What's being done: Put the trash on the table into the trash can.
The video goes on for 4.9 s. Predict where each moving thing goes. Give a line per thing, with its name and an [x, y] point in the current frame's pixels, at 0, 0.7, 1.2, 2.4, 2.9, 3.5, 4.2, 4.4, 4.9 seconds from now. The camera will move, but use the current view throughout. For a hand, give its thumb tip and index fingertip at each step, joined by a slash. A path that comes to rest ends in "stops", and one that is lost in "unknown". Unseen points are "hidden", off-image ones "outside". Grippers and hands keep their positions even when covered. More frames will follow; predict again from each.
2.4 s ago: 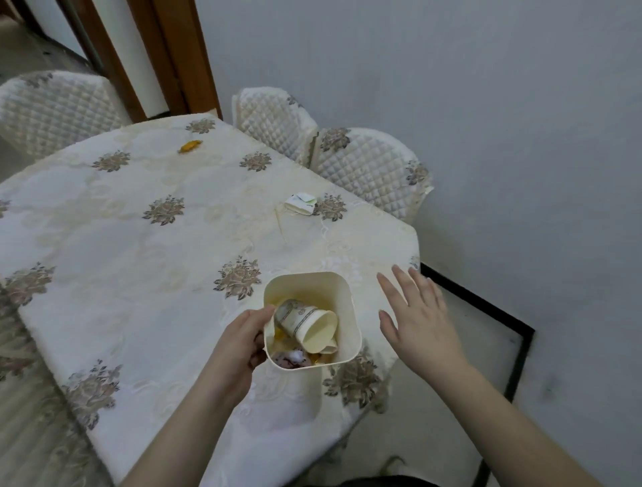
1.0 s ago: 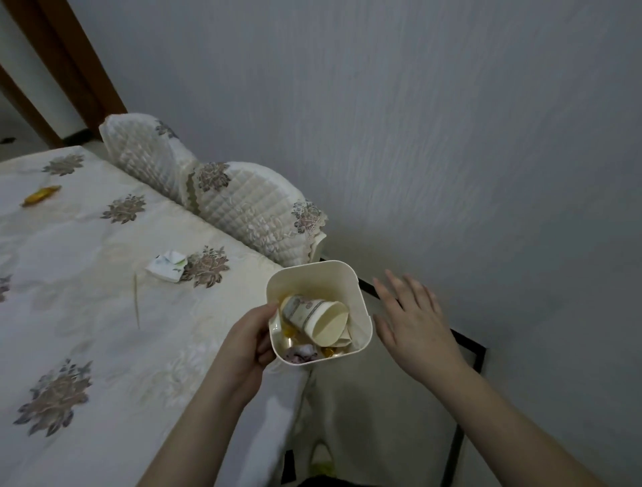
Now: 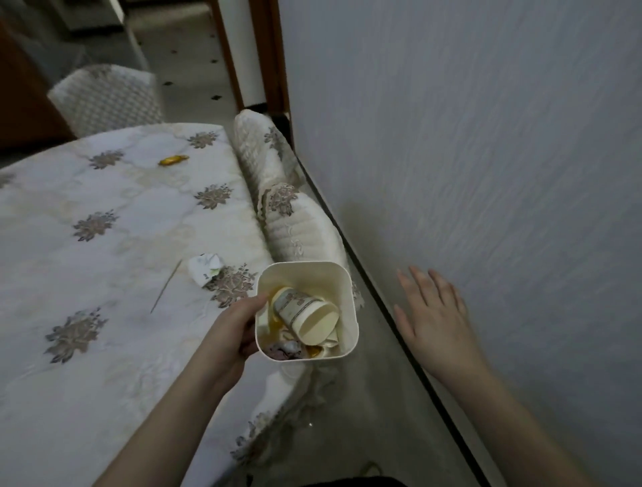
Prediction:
small cream trash can: [307, 311] [165, 327] [142, 321] [155, 322] [155, 319] [151, 330] [146, 328] [146, 331] [141, 334]
crushed white paper cup with green print: [205, 268] [205, 268] [205, 268] [197, 270] [167, 284] [159, 321] [170, 322] [170, 325] [165, 326]
left hand: [266, 299]/[270, 307] [117, 341]/[108, 372] [98, 342]/[94, 373] [118, 342]/[130, 357] [118, 333]/[126, 359] [119, 341]/[130, 365] [110, 351]/[114, 381] [108, 354]/[119, 376] [103, 357]/[115, 375]
right hand: [399, 309]/[405, 274] [252, 265]/[242, 231] [210, 265]/[196, 236] [196, 282]/[188, 250] [165, 300]/[146, 261] [146, 328]/[127, 298] [165, 273]/[158, 264] [164, 289]/[150, 284] [159, 300]/[155, 294]

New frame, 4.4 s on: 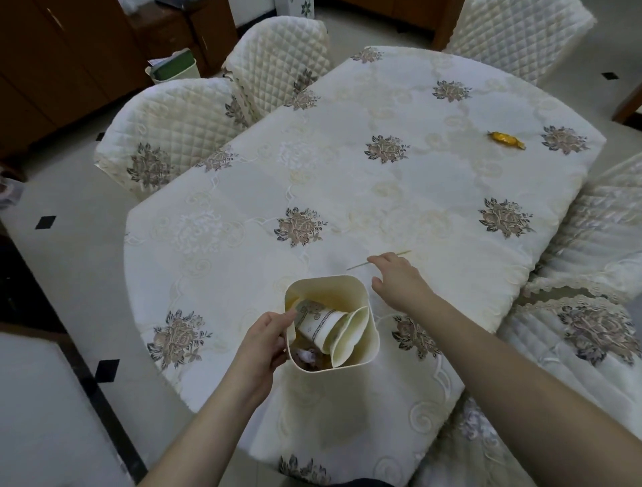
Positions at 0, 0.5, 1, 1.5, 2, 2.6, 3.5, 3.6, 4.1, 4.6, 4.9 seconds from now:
small cream trash can: [331, 323] [327, 317] [328, 320] [322, 329] [321, 347] [320, 354] [371, 361] [381, 368] [417, 454] outside outside
crushed white paper cup with green print: [350, 335] [346, 329] [347, 332] [344, 338] [342, 362] [344, 369] [392, 375] [403, 382] [440, 477] outside outside
thin wooden stick: [378, 260] [380, 262] [394, 284] [396, 279] [327, 377] [316, 397] [359, 405] [366, 413] outside outside hidden
left hand: [295, 315]/[285, 331] [292, 309]/[285, 323] [296, 313]/[289, 326] [285, 326]/[292, 334] [285, 343]/[274, 359] [282, 352]/[273, 366] [328, 345]/[315, 368] [335, 347]/[322, 375] [363, 403]/[334, 432] outside outside
right hand: [376, 276]/[371, 257] [363, 269]/[365, 260] [373, 275]/[368, 272] [405, 284]/[398, 278] [342, 376]/[337, 372] [330, 392]/[330, 373] [456, 358]/[463, 310] [474, 357]/[481, 305] outside outside outside

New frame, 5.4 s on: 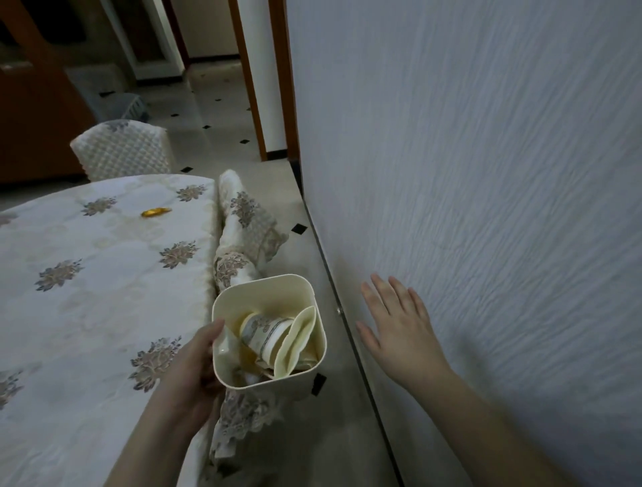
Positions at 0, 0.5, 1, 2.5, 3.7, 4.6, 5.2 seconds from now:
small cream trash can: [269, 334] [254, 283] [240, 237] [130, 261] [142, 223] [162, 184] [157, 189]
crushed white paper cup with green print: [295, 342] [277, 288] [260, 242] [150, 252] [155, 216] [172, 180] [166, 184]
thin wooden stick: hidden hidden hidden [151, 273] [164, 230] [180, 187] [177, 191]
left hand: [223, 323]/[237, 339] [214, 277]/[220, 293] [205, 234]/[209, 245] [93, 276]/[111, 295] [123, 228]/[132, 249] [150, 184]/[159, 197] [148, 188]/[157, 205]
right hand: [359, 319]/[365, 279] [340, 267]/[343, 237] [315, 221]/[317, 197] [158, 219]/[143, 204] [157, 205]/[136, 195] [162, 199]/[143, 196] [153, 210]/[153, 211]

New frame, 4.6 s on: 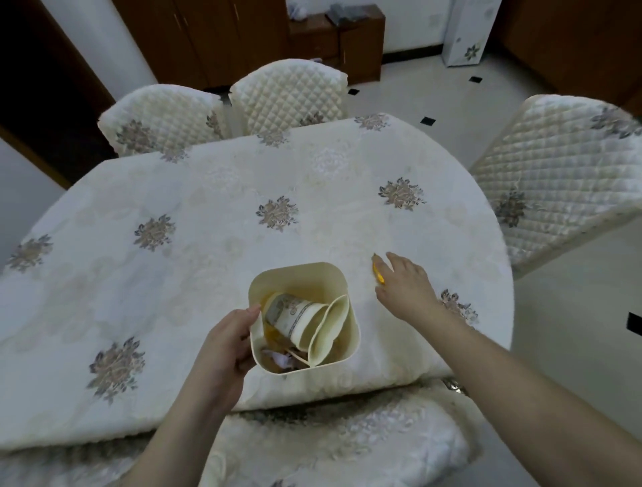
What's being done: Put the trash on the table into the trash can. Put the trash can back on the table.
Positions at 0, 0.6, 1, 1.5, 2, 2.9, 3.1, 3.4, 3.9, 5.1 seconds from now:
small cream trash can: [304, 318] [281, 317] [269, 327] [264, 343] [257, 350] [433, 362] [523, 352] outside outside outside
crushed white paper cup with green print: [329, 330] [306, 327] [293, 337] [288, 350] [282, 365] [456, 394] [551, 381] outside outside outside
thin wooden stick: [298, 357] [278, 357] [263, 367] [254, 388] [250, 396] [407, 411] [494, 398] hidden hidden hidden
gold candy wrapper: [378, 272] [367, 268] [334, 305] [247, 362] [231, 380] [386, 387] [468, 371] [619, 354] hidden hidden
left hand: [259, 312]/[269, 324] [235, 316]/[239, 330] [224, 323]/[228, 335] [225, 336]/[228, 346] [206, 342]/[224, 343] [369, 399]/[374, 339] [467, 406]/[457, 322] outside/[607, 314] outside outside
right hand: [378, 287]/[378, 255] [367, 276]/[374, 274] [324, 314]/[325, 301] [240, 370]/[245, 334] [328, 382]/[333, 301] [440, 445]/[477, 319] [530, 438]/[564, 318] outside outside outside

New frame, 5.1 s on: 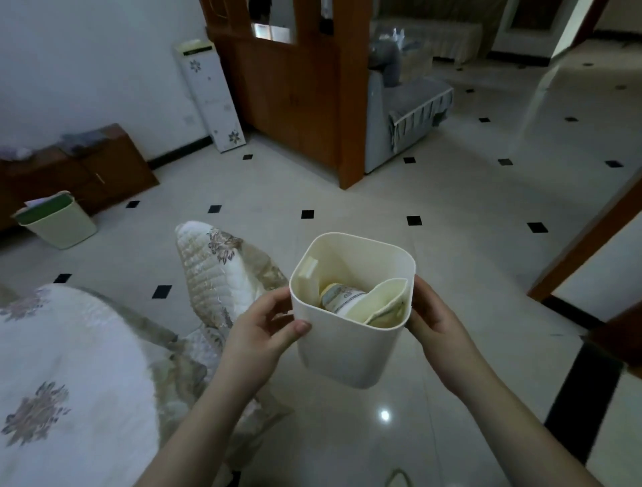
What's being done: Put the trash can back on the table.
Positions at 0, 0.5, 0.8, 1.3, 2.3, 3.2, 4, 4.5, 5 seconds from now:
small cream trash can: [351, 306] [324, 233] [288, 188] [250, 156] [210, 133] [101, 158] [16, 217] outside outside
crushed white paper cup with green print: [379, 302] [341, 222] [296, 174] [254, 141] [204, 121] [98, 154] [13, 217] outside outside
left hand: [310, 322]/[303, 293] [287, 251]/[281, 226] [258, 199]/[255, 186] [234, 161]/[219, 162] [204, 137]/[183, 136] [107, 168]/[77, 166] [16, 227]/outside outside outside
right hand: [396, 305]/[396, 269] [360, 217]/[356, 197] [317, 172]/[316, 153] [272, 134]/[267, 126] [218, 116]/[207, 115] [106, 145]/[87, 145] [25, 204]/outside outside outside

